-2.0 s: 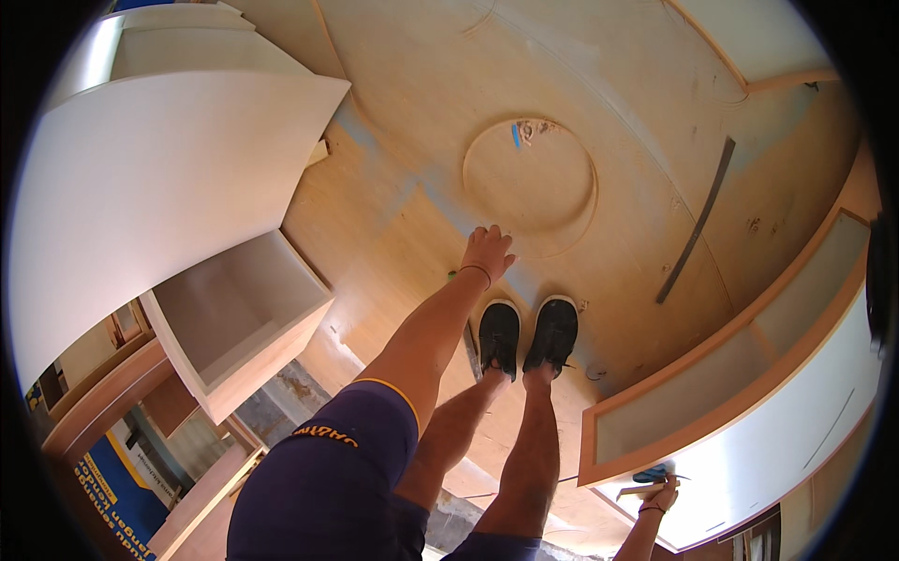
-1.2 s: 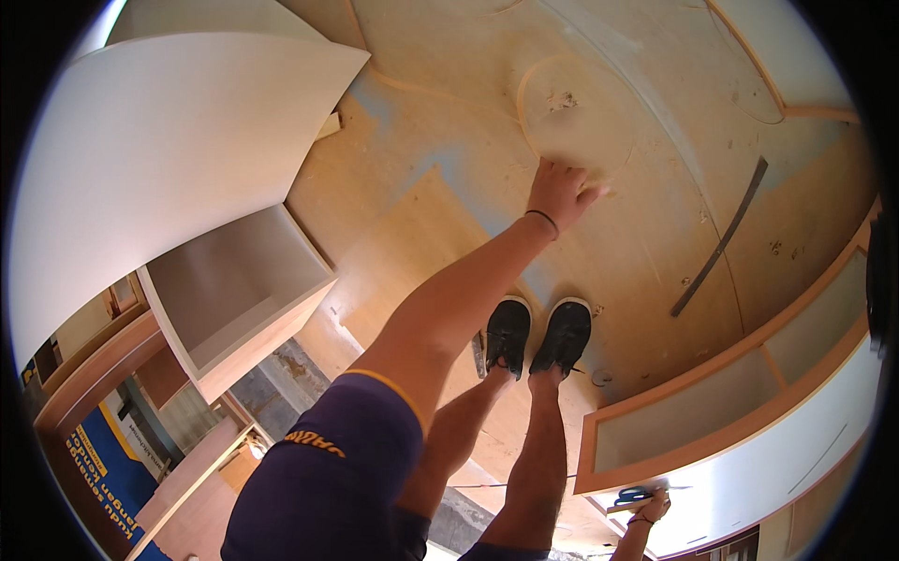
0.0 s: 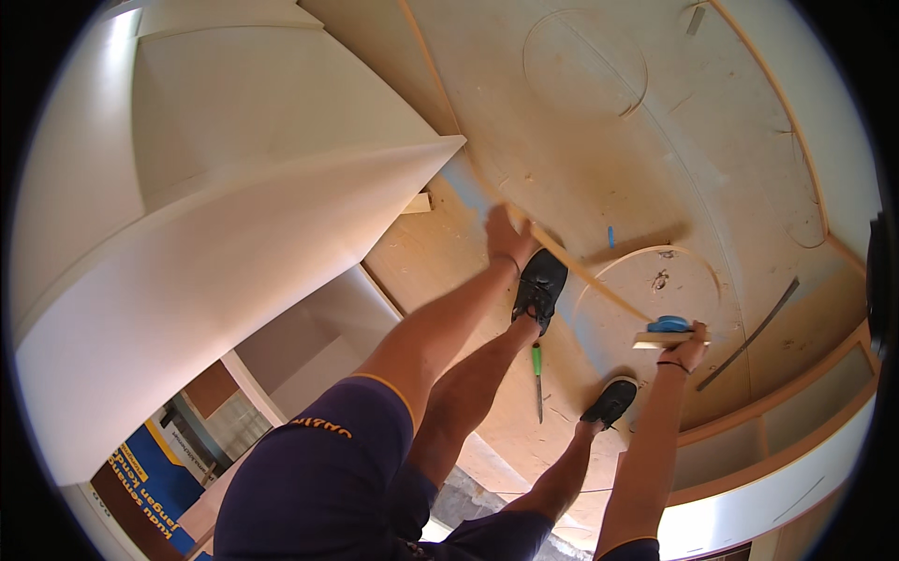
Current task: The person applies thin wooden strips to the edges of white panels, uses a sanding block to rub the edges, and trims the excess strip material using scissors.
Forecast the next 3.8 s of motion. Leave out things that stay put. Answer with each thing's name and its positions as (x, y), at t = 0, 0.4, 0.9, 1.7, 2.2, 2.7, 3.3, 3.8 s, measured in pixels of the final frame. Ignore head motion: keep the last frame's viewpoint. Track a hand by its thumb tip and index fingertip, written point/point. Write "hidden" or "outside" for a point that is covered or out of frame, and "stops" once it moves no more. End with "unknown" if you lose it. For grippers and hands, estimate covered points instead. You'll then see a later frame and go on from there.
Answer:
long wooden edge strip: (579, 269) (567, 260) (561, 253) (585, 273) (299, 290) (94, 199) hidden hidden
blue-handled scissors: (673, 325) (682, 315) (672, 324) (655, 404) outside outside hidden hidden
wooden sanding block: (663, 341) (672, 328) (662, 336) (645, 423) (512, 558) outside hidden hidden
left hand: (525, 221)/(503, 204) (486, 169)/(467, 153) (462, 151)/(461, 153) (495, 142)/(486, 132) outside unknown
right hand: (697, 321)/(697, 323) (706, 309)/(703, 314) (697, 313)/(700, 317) (688, 384)/(696, 384) (607, 553)/(615, 542) outside unknown

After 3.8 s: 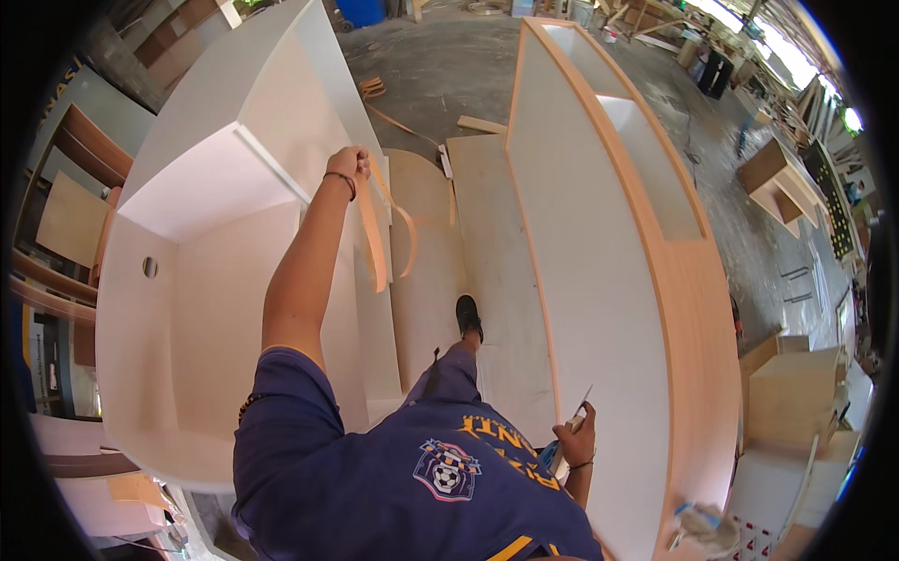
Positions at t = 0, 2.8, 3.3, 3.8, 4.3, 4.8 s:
long wooden edge strip: (374, 231) (485, 121) (609, 282) (702, 524) outside outside
blue-handled scissors: (565, 438) (438, 122) (427, 205) (442, 360) (449, 536) outside
wooden sanding block: (565, 463) (420, 121) (408, 205) (437, 346) (429, 540) outside
right hand: (558, 428)/(583, 404) (423, 126)/(406, 132) (414, 211)/(399, 221) (433, 370)/(416, 389) (436, 548)/outside outside

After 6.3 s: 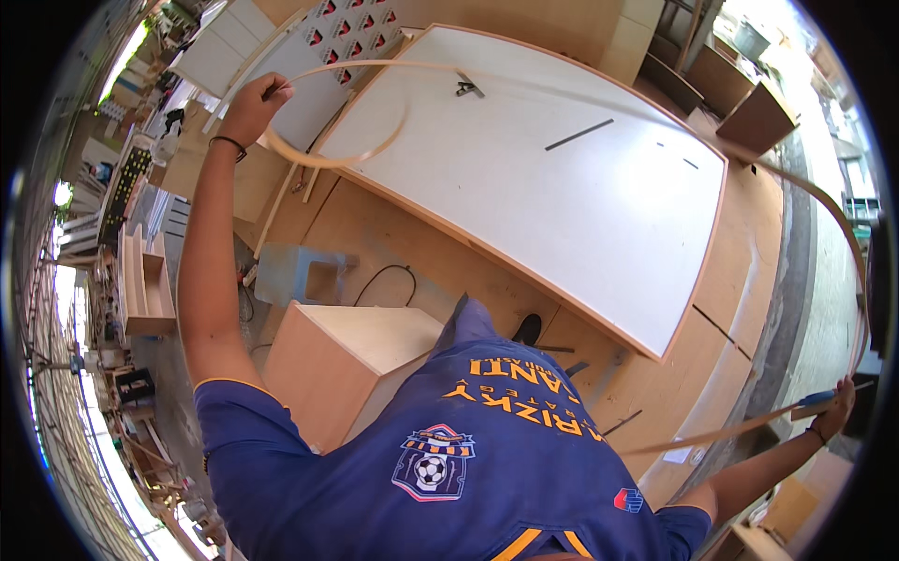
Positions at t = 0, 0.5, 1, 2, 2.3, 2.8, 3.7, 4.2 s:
long wooden edge strip: (660, 119) (553, 100) (511, 56) (323, 84) (299, 109) (328, 80) (365, 34) (344, 50)
blue-handled scissors: (818, 398) hidden hidden (500, 133) (440, 168) (387, 155) (383, 40) (347, 56)
wooden sanding block: (813, 410) hidden hidden (492, 150) (435, 184) (377, 161) (383, 43) (347, 60)
left hand: (290, 91)/(285, 94) (309, 119)/(305, 120) (326, 108)/(324, 108) (231, 94)/(237, 93) (221, 79)/(230, 76) (251, 46)/(253, 42) (319, 16)/(326, 21) (332, 17)/(336, 22)

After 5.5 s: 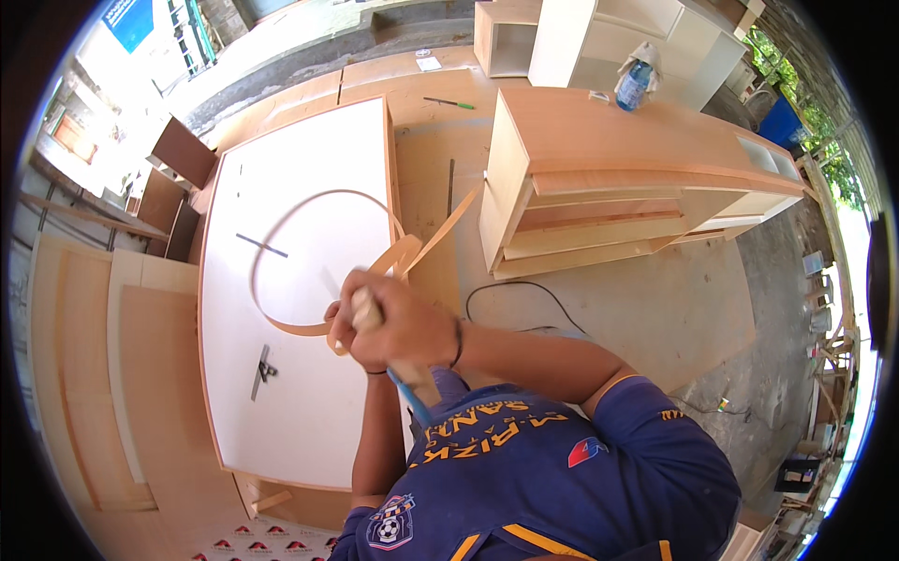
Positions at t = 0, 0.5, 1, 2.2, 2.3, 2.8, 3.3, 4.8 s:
long wooden edge strip: (386, 259) (306, 188) (340, 148) (440, 29) (444, 25) (459, 39) (458, 33) (481, 28)
blue-handled scissors: (407, 393) (572, 148) (579, 158) (566, 120) (566, 120) (566, 120) hidden hidden
wooden sanding block: (367, 309) (583, 146) (580, 132) (587, 130) (587, 130) (587, 130) (587, 130) hidden
white strip-guide jig: hidden (493, 181) (493, 181) (595, 75) (608, 72) (559, 37) (525, 49) (503, 92)
flat metal scraper blade: hidden hidden (506, 122) (609, 66) (619, 62) (581, 24) (553, 29) (560, 8)
left hand: (345, 311)/(341, 307) (262, 217)/(264, 220) (216, 133)/(224, 136) (163, 90)/(163, 92) (173, 84)/(173, 86) (236, 52)/(242, 56) (393, 7)/(389, 7) (500, 38)/(493, 45)
right hand: (355, 340)/(348, 313) (565, 122)/(578, 108) (568, 144)/(591, 132) (608, 68)/(603, 66) (620, 65)/(615, 65) (575, 24)/(566, 23) (538, 29)/(535, 29) (566, 14)/(572, 22)

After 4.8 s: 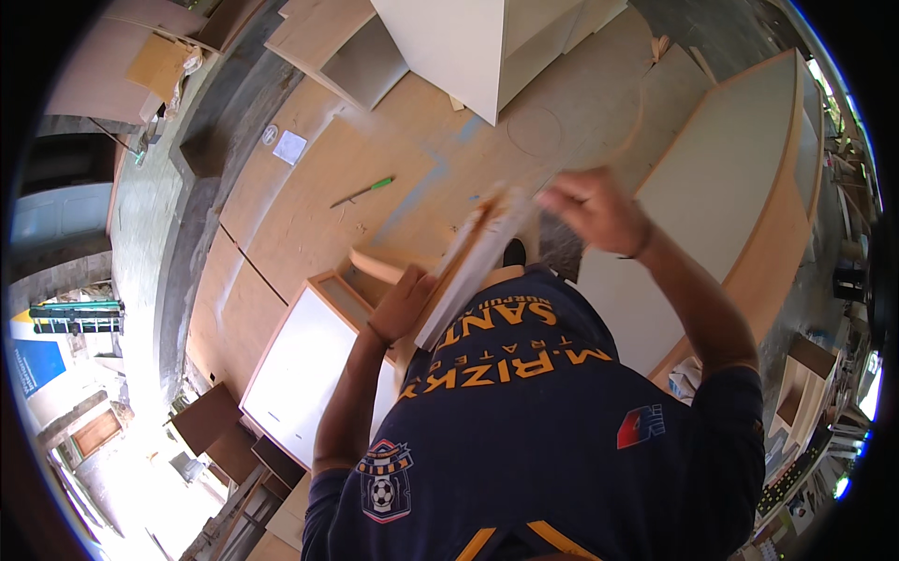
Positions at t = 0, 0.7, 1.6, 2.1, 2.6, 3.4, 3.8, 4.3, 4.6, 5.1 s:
long wooden edge strip: (382, 266) (506, 249) (450, 270) (394, 230) (410, 221) (286, 215) (276, 131) (307, 21) outside outside
white strip-guide jig: (471, 266) (454, 220) (511, 193) (514, 174) (509, 189) (604, 224) (741, 263) (729, 310) (741, 311) hidden
flat metal scraper blade: (541, 196) (762, 277) (761, 280) (761, 280) (761, 280) (761, 280) (761, 280) (761, 280) hidden hidden
left hand: (438, 284)/(429, 285) (423, 246)/(425, 246) (457, 293)/(430, 263) (462, 268)/(443, 257) (452, 269)/(437, 263) (221, 184)/(218, 182) (189, 173)/(191, 163) (150, 109)/(156, 82) unknown
right hand: (556, 189)/(573, 196) (757, 259)/(750, 254) (550, 142)/(559, 147) (541, 144)/(550, 128) (514, 174)/(532, 144) (619, 218)/(622, 195) (761, 256)/(760, 265) (761, 293)/(756, 310) (761, 222)/(768, 223) (678, 12)/(654, 1)

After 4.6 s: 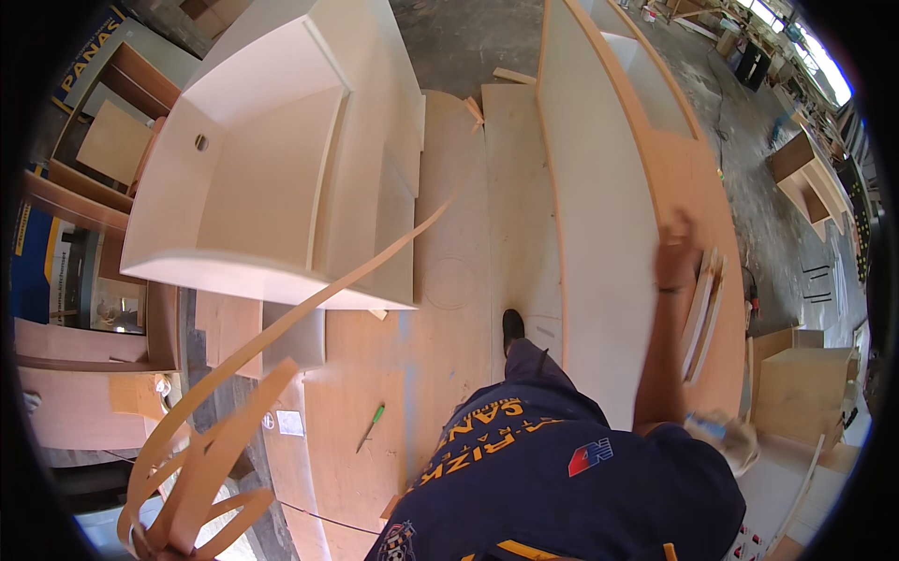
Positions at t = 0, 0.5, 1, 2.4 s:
long wooden edge strip: (225, 372) (297, 217) (421, 10) outside
left hand: (155, 560)/(135, 527) (94, 401)/(95, 397) (214, 179)/(207, 216) (450, 105)/(442, 110)
right hand: (661, 221)/(668, 211) (443, 103)/(418, 118) outside outside

